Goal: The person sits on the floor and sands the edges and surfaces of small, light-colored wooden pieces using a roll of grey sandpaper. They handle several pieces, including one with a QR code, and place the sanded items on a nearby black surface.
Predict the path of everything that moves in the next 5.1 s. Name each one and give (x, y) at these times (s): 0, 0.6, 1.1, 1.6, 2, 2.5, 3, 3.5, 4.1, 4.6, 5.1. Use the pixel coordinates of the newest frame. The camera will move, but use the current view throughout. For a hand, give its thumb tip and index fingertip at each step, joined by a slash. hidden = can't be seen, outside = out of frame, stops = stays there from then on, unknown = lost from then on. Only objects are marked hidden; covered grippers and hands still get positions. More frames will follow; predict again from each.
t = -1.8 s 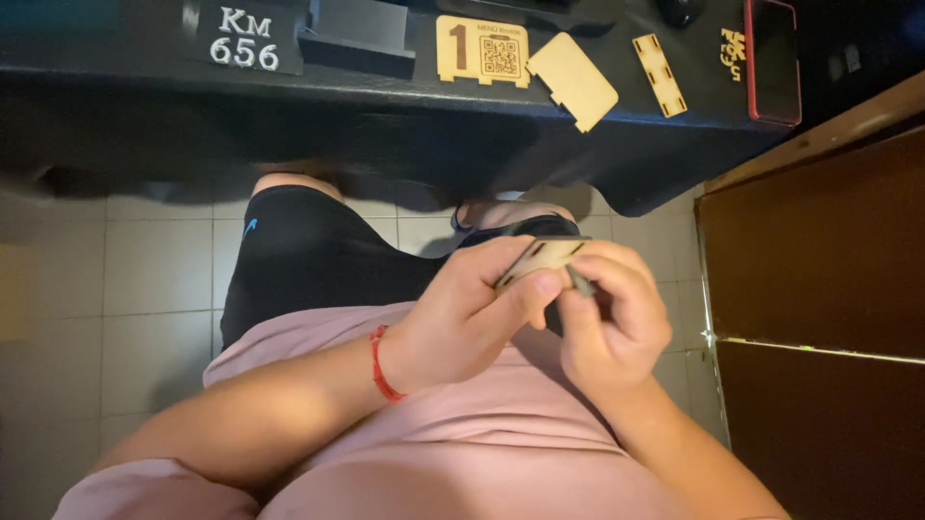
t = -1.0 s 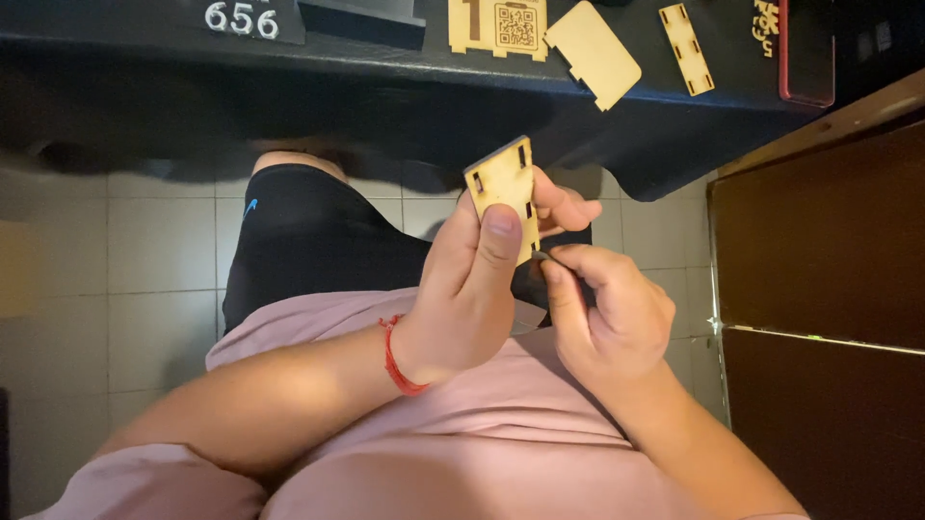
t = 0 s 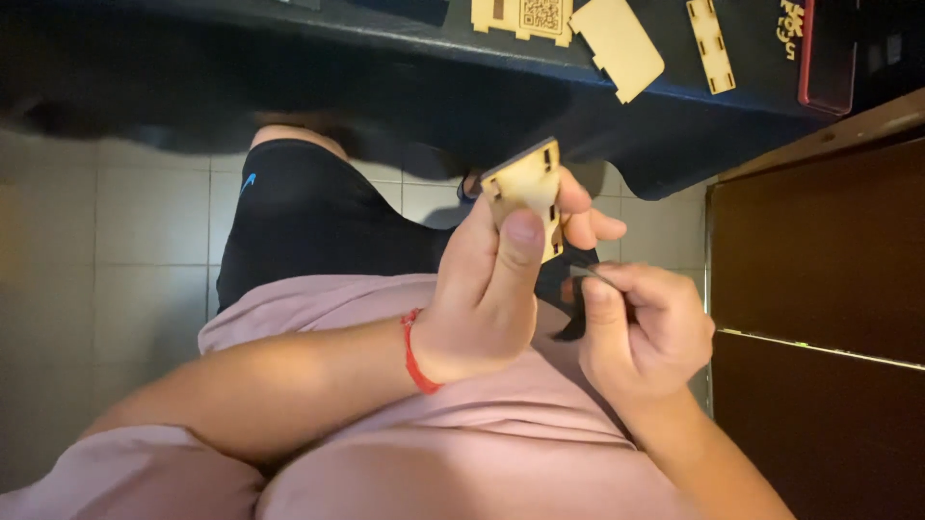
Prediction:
slotted rectangular wooden piece: (528, 198) (554, 240) (573, 251) (548, 219) (545, 245) (546, 258) (545, 265) (544, 249) (548, 245) (542, 243) (542, 232)
grey sandpaper strip: (577, 293) (592, 301) (598, 303) (624, 266) (586, 285) (670, 261) (645, 260) (634, 258) (644, 261) (642, 255) (661, 257)
left hand: (523, 222)/(583, 214) (568, 245)/(611, 192) (599, 238)/(650, 207) (584, 228)/(597, 193) (580, 245)/(598, 215) (578, 250)/(609, 225) (576, 252)/(610, 228) (581, 249)/(600, 220) (587, 246)/(602, 215) (583, 247)/(596, 219) (584, 239)/(598, 213)
right hand: (594, 282)/(606, 279) (620, 220)/(617, 228) (648, 218)/(641, 229) (653, 237)/(661, 236) (623, 227)/(649, 230) (637, 240)/(649, 248) (625, 239)/(635, 252) (618, 236)/(631, 246) (635, 231)/(650, 241) (620, 241)/(637, 247) (665, 226)/(680, 239)

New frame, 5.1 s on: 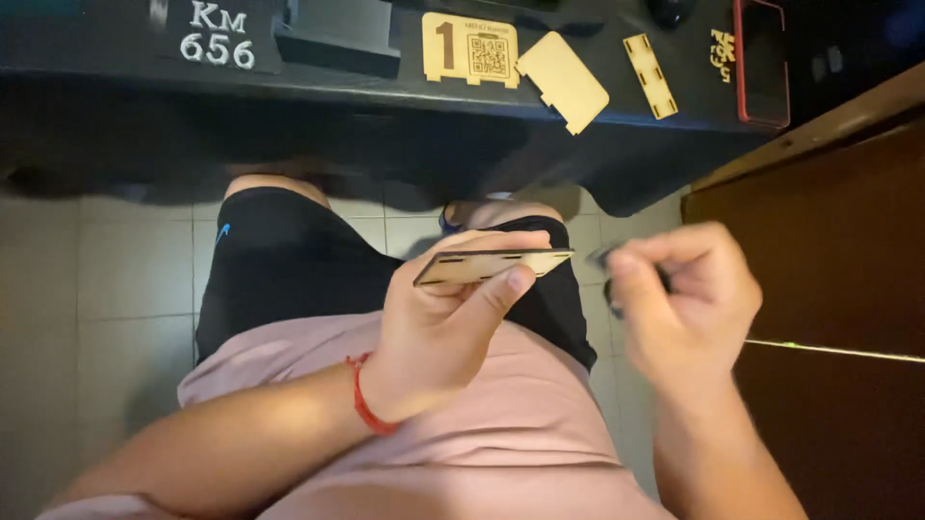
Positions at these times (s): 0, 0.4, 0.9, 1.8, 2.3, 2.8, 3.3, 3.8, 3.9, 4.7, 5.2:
slotted rectangular wooden piece: (491, 264) (497, 268) (501, 309) (505, 326) (502, 325) (508, 330) (449, 228) (509, 245) (519, 239) (525, 243) (532, 254)
grey sandpaper strip: (613, 274) (551, 271) (550, 367) (557, 352) (549, 348) (572, 352) (576, 281) (577, 287) (580, 285) (564, 282) (574, 277)
left hand: (529, 267)/(541, 242) (535, 271)/(548, 245) (541, 302)/(553, 266) (532, 318)/(554, 282) (532, 309)/(552, 285) (542, 328)/(555, 286) (491, 243)/(501, 226) (519, 271)/(529, 271) (523, 274)/(502, 299) (523, 283)/(507, 304) (530, 294)/(508, 305)
right hand: (613, 245)/(628, 256) (565, 260)/(583, 269) (574, 262)/(587, 275) (579, 275)/(601, 249) (577, 279)/(600, 255) (587, 281)/(607, 250) (590, 275)/(627, 275) (565, 274)/(596, 228) (559, 269)/(586, 224) (549, 270)/(563, 232) (557, 270)/(584, 229)

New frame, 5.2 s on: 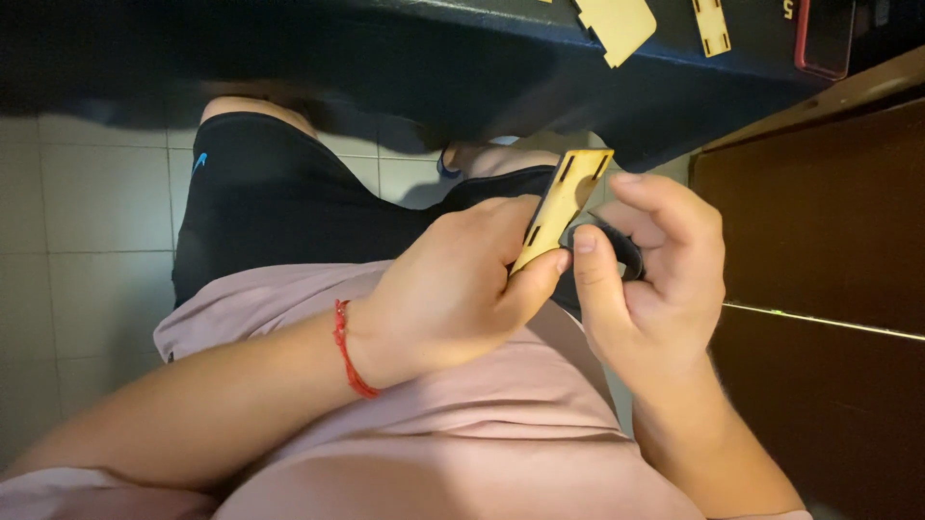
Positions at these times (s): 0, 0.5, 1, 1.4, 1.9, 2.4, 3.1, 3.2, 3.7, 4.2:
slotted rectangular wooden piece: (562, 209) (560, 217) (565, 219) (555, 204) (559, 215) (558, 216) (582, 214) (588, 217) (578, 219) (542, 206)
grey sandpaper strip: (610, 241) (595, 248) (619, 239) (622, 247) (599, 248) (593, 247) (616, 250) (621, 253) (607, 261) (789, 196)
left hand: (556, 257)/(528, 268) (553, 262)/(547, 263) (551, 277)/(546, 273) (551, 256)/(517, 268) (550, 264)/(570, 238) (551, 263)/(565, 241) (562, 268)/(576, 233) (560, 271)/(586, 215) (552, 273)/(569, 235) (533, 265)/(508, 271)
right hand: (589, 230)/(630, 184) (580, 236)/(613, 203) (608, 213)/(636, 208) (617, 235)/(662, 238) (590, 227)/(603, 232) (574, 242)/(595, 219) (601, 233)/(633, 243) (606, 235)/(637, 249) (580, 246)/(601, 243) (770, 200)/(869, 194)

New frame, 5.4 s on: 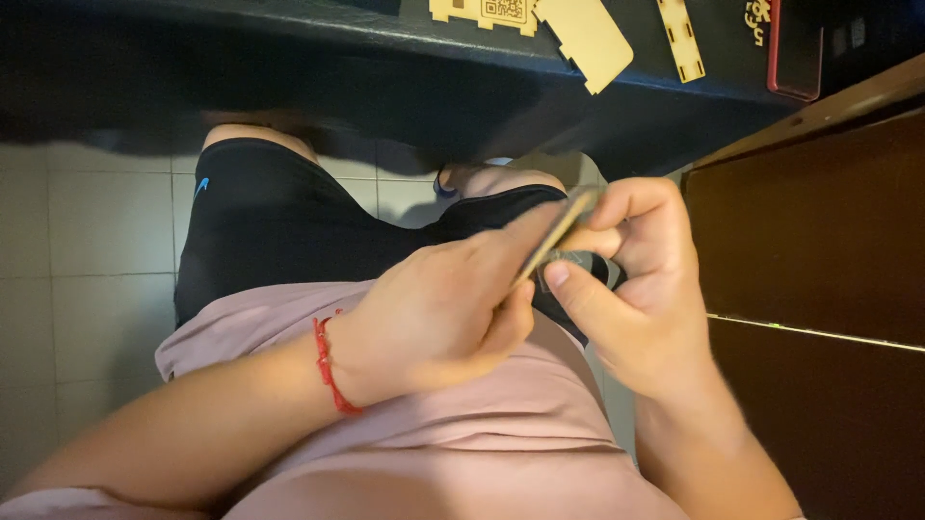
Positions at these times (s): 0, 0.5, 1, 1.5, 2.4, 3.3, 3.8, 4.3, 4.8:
slotted rectangular wooden piece: (555, 237) (553, 236) (570, 266) (540, 259) (542, 274) (541, 274) (543, 273) (543, 276) (531, 261)
grey sandpaper strip: (581, 266) (580, 263) (621, 299) (664, 285) (684, 177) (602, 212) (641, 233) (666, 198) (580, 192)
left hand: (521, 294)/(565, 211) (526, 291)/(568, 210) (517, 308)/(575, 240) (533, 320)/(579, 263) (530, 324)/(554, 305) (524, 327)/(551, 299) (521, 321)/(554, 298) (523, 314)/(557, 302) (522, 288)/(546, 287)
right hand: (554, 265)/(598, 228) (555, 260)/(597, 251) (645, 259)/(703, 248) (608, 279)/(624, 264) (608, 277)/(582, 261) (556, 291)/(561, 274) (562, 290)/(573, 293) (577, 279)/(565, 271) (587, 253)/(578, 257)

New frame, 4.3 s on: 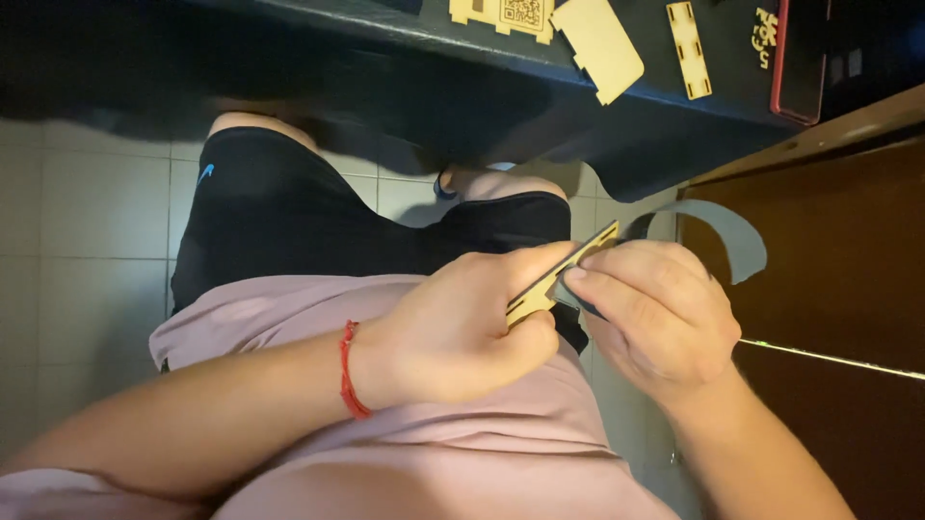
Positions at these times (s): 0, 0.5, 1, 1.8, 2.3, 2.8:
slotted rectangular wooden piece: (554, 280) (544, 265) (541, 226) (592, 267) (579, 253) (584, 267)
grey sandpaper strip: (679, 211) (592, 200) (632, 249) (607, 272) (616, 282) (630, 234)
left hand: (532, 316)/(566, 307) (533, 291)/(557, 292) (532, 243)/(552, 210) (601, 290)/(609, 251) (596, 282)/(546, 281) (573, 285)/(600, 255)
right hand: (587, 285)/(575, 277) (596, 260)/(587, 264) (604, 270)/(610, 263) (618, 290)/(620, 244) (591, 312)/(626, 263) (597, 282)/(593, 281)

